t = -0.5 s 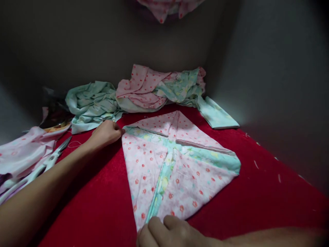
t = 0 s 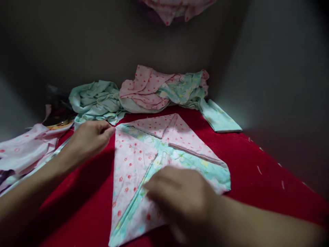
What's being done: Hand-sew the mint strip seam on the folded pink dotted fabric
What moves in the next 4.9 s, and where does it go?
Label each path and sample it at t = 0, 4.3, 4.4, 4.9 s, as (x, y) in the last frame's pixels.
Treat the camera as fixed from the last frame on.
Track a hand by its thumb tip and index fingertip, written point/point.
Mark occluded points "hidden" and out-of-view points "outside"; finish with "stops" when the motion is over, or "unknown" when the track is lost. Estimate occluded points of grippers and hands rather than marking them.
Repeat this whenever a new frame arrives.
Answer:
right hand: (149, 198)/(143, 195) (180, 117)/(181, 117) (174, 122)/(174, 120) (160, 136)/(158, 132)

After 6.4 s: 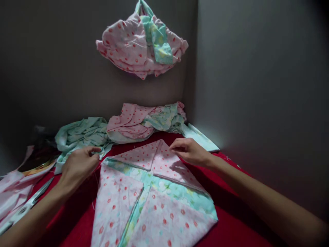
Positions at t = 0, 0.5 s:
left hand: (99, 156)/(102, 153) (152, 176)/(153, 178)
right hand: (169, 154)/(168, 153) (202, 195)/(203, 186)

